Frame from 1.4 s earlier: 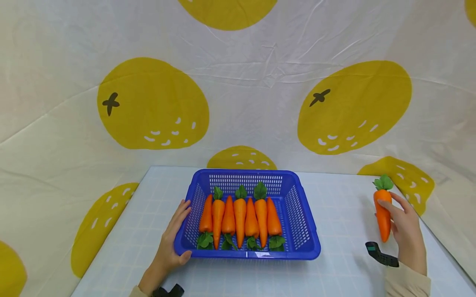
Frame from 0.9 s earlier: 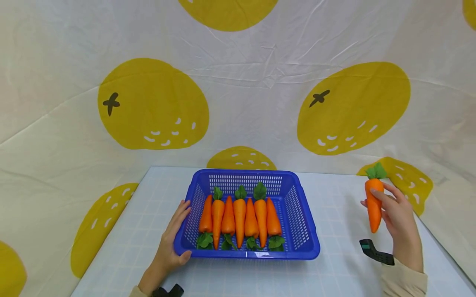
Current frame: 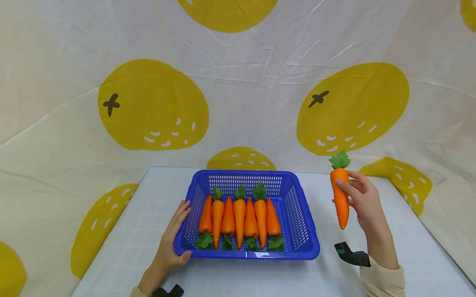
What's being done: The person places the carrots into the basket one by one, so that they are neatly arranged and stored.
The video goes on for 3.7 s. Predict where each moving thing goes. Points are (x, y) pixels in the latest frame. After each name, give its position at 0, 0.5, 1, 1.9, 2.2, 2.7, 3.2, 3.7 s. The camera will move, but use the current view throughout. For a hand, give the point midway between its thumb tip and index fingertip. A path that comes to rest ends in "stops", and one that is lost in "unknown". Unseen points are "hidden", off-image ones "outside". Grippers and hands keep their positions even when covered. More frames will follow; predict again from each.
orange toy carrot with green leaves: (341, 192) (316, 192) (297, 185) (281, 206) (282, 213) (281, 215) (282, 216) hidden
right hand: (344, 176) (316, 174) (294, 174) (279, 193) (277, 195) (277, 202) (278, 201) unknown

